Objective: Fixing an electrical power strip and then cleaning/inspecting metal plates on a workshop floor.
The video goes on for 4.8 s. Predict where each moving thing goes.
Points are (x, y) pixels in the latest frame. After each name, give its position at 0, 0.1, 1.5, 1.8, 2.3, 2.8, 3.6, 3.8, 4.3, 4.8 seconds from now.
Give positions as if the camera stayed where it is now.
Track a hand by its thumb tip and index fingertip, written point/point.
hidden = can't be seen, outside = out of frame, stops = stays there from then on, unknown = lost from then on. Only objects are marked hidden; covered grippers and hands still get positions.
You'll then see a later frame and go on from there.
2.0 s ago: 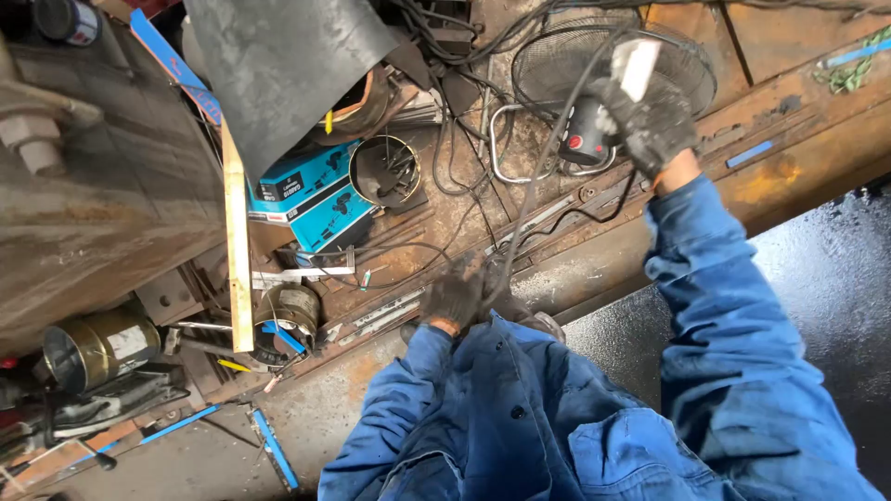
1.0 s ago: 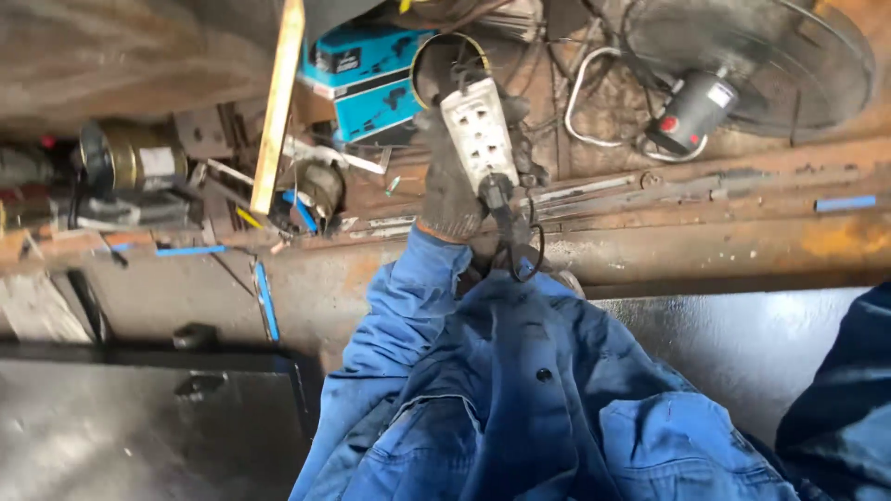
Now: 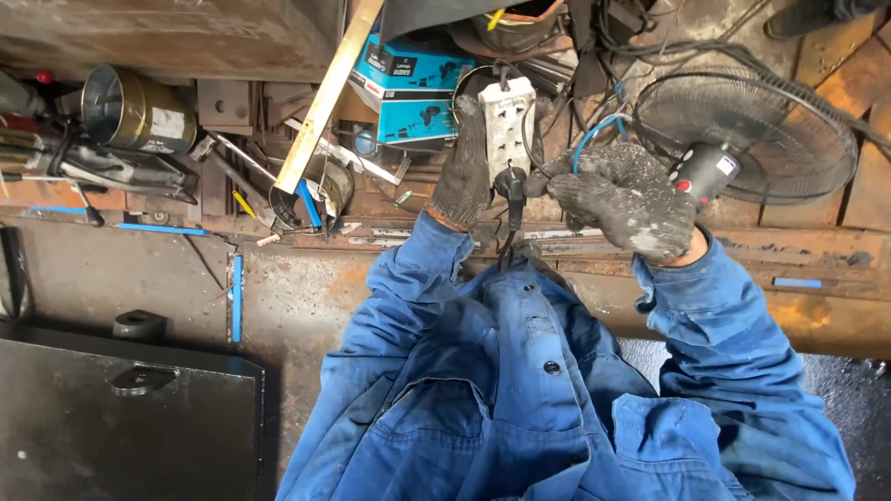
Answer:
white power strip with black plug: (508, 131) (498, 133) (477, 156) (472, 158) (469, 164) (471, 168) (473, 175) (472, 175) (479, 173) (486, 177)
thin blue and black wire lead: (601, 125) (590, 122) (559, 141) (540, 150) (536, 160) (544, 181) (545, 185) (553, 177) (565, 173) (568, 168)
left hand: (460, 107)/(517, 96) (459, 124)/(493, 105) (473, 174)/(455, 133) (466, 179)/(454, 141) (462, 185)/(441, 143) (469, 192)/(451, 147) (466, 187)/(468, 155) (478, 195)/(459, 156) (478, 193)/(469, 159) (484, 197)/(473, 158)
right hand: (559, 187)/(552, 196) (548, 184)/(532, 196) (522, 168)/(512, 134) (494, 167)/(499, 142) (493, 163)/(496, 145) (490, 164)/(500, 157) (487, 174)/(499, 173) (485, 180)/(495, 179) (489, 183)/(497, 180) (496, 182)/(507, 175)

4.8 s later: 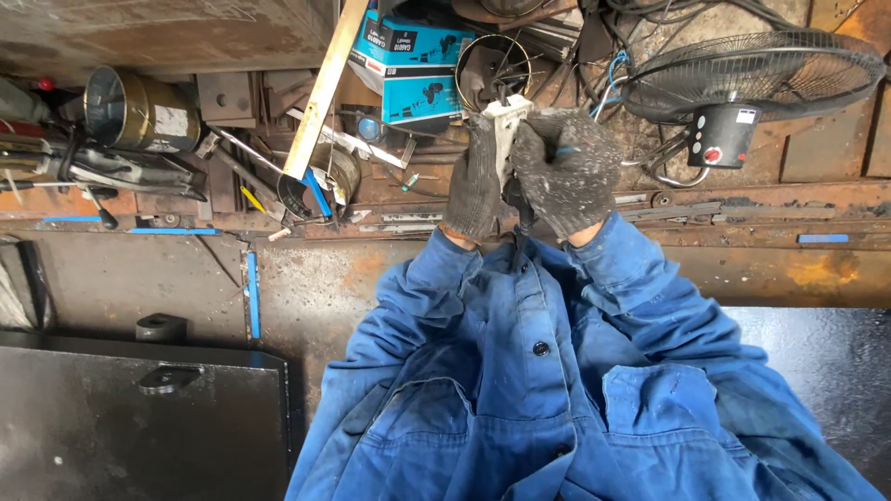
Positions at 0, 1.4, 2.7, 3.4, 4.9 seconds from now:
white power strip with black plug: (504, 139) (481, 136) (490, 138) (498, 142) (501, 137)
thin blue and black wire lead: (601, 106) (594, 123) (537, 122) (564, 115) (564, 105)
left hand: (502, 161)/(490, 119) (437, 120)/(484, 103) (485, 145)/(480, 115) (479, 145)/(490, 131) (487, 160)/(474, 121)
right hand: (523, 130)/(534, 121) (564, 125)/(569, 107) (502, 155)/(508, 137) (519, 155)/(525, 150) (521, 135)/(522, 134)

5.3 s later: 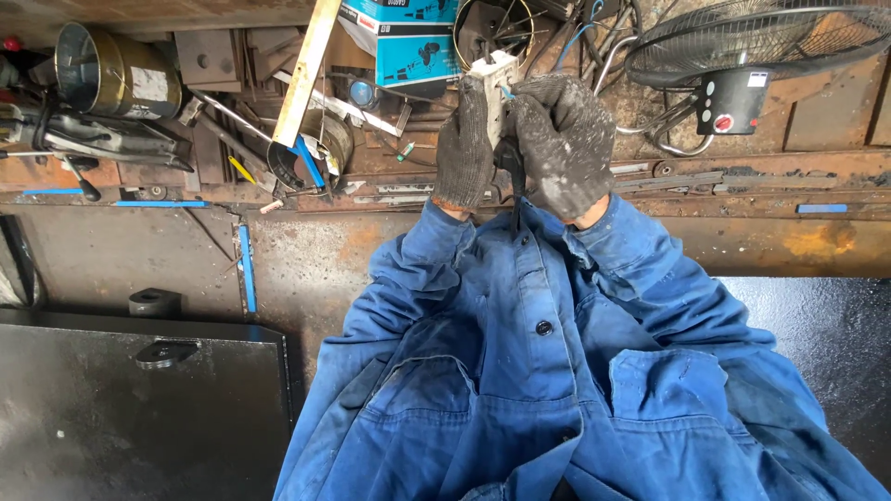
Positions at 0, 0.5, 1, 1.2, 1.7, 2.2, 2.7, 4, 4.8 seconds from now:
white power strip with black plug: (496, 100) (494, 100) (501, 94) (502, 93) (506, 92) (498, 110) (477, 109) (629, 155) (537, 184)
thin blue and black wire lead: (561, 58) (571, 66) (568, 65) (567, 64) (567, 67) (551, 79) (544, 55) (715, 71) (564, 138)
left hand: (490, 121)/(477, 81) (482, 126)/(472, 87) (490, 129)/(481, 89) (489, 130)/(483, 90) (495, 130)/(492, 94) (503, 125)/(482, 81) (457, 114)/(479, 96) (607, 169)/(636, 169) (583, 236)/(604, 237)
right hand: (498, 124)/(509, 105) (514, 117)/(516, 105) (513, 119)/(520, 104) (516, 119)/(520, 105) (516, 122)/(521, 113) (537, 120)/(575, 85) (496, 186)/(526, 128) (727, 163)/(729, 156) (561, 167)/(563, 152)

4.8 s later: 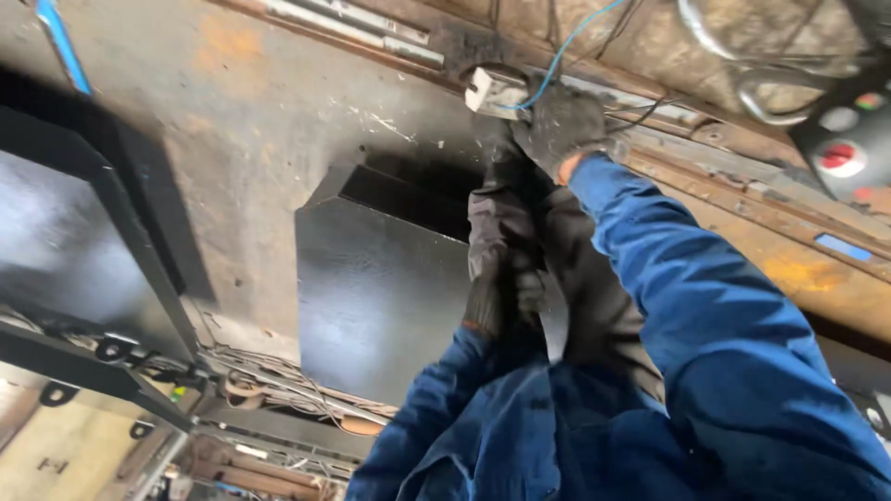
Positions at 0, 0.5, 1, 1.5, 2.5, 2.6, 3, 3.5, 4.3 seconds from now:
white power strip with black plug: (498, 95) (421, 60) stops
thin blue and black wire lead: (561, 53) (423, 28) outside stops
left hand: (491, 250)/(519, 261) (464, 228)/(499, 242) (452, 206)/(482, 213) (565, 265)/(566, 305) outside outside outside outside outside
right hand: (514, 128)/(536, 97) (461, 95)/(474, 51) (708, 287)/(749, 262) (868, 422)/(887, 405) outside outside outside outside outside

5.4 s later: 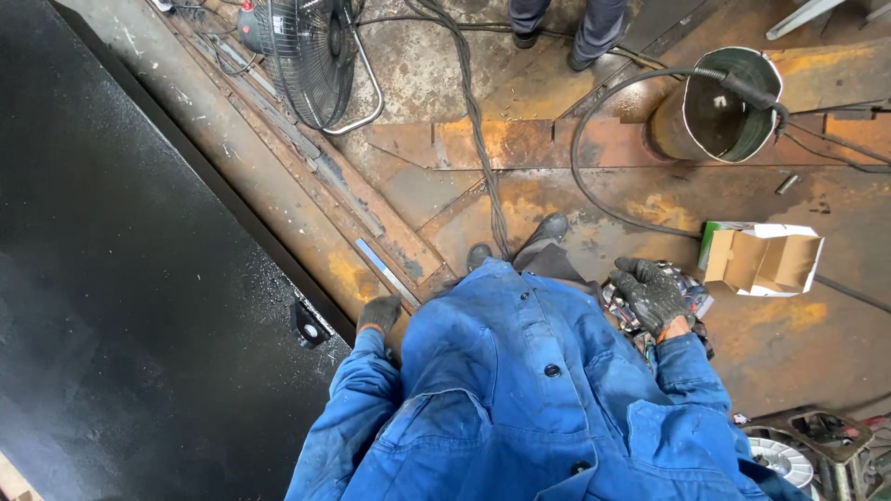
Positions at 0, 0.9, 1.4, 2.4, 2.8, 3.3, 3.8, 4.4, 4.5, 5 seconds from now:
left hand: (398, 303)/(398, 295) (451, 230)/(456, 220) (465, 244)/(470, 246) (805, 403)/(809, 393) outside outside outside outside outside outside
right hand: (618, 279)/(620, 267) (509, 264)/(527, 219) (585, 288)/(602, 268) outside outside outside outside outside outside outside

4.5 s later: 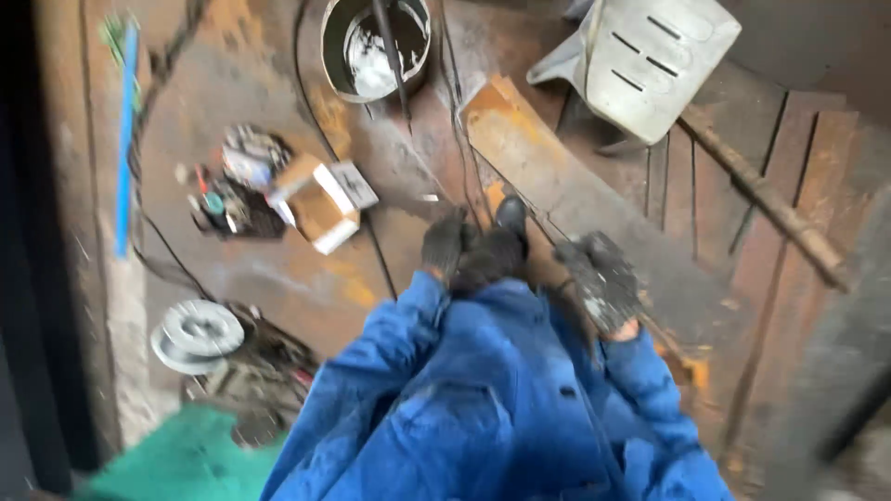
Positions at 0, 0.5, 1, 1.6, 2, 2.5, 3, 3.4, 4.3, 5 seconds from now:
left hand: (475, 230)/(463, 200) (493, 175)/(485, 156) (502, 134)/(490, 123) (500, 133)/(488, 121) (468, 142)/(484, 125) (497, 142)/(484, 135) (468, 149)/(480, 135) (479, 148)/(483, 138) stops
right hand: (568, 267)/(565, 254) (571, 132)/(562, 124) (509, 115)/(500, 107) (493, 138)/(482, 138) (483, 147)/(479, 140) (490, 150)/(479, 147) (487, 152)/(481, 147) (487, 155)/(481, 149) (497, 145)/(488, 143) (493, 146)/(485, 143)

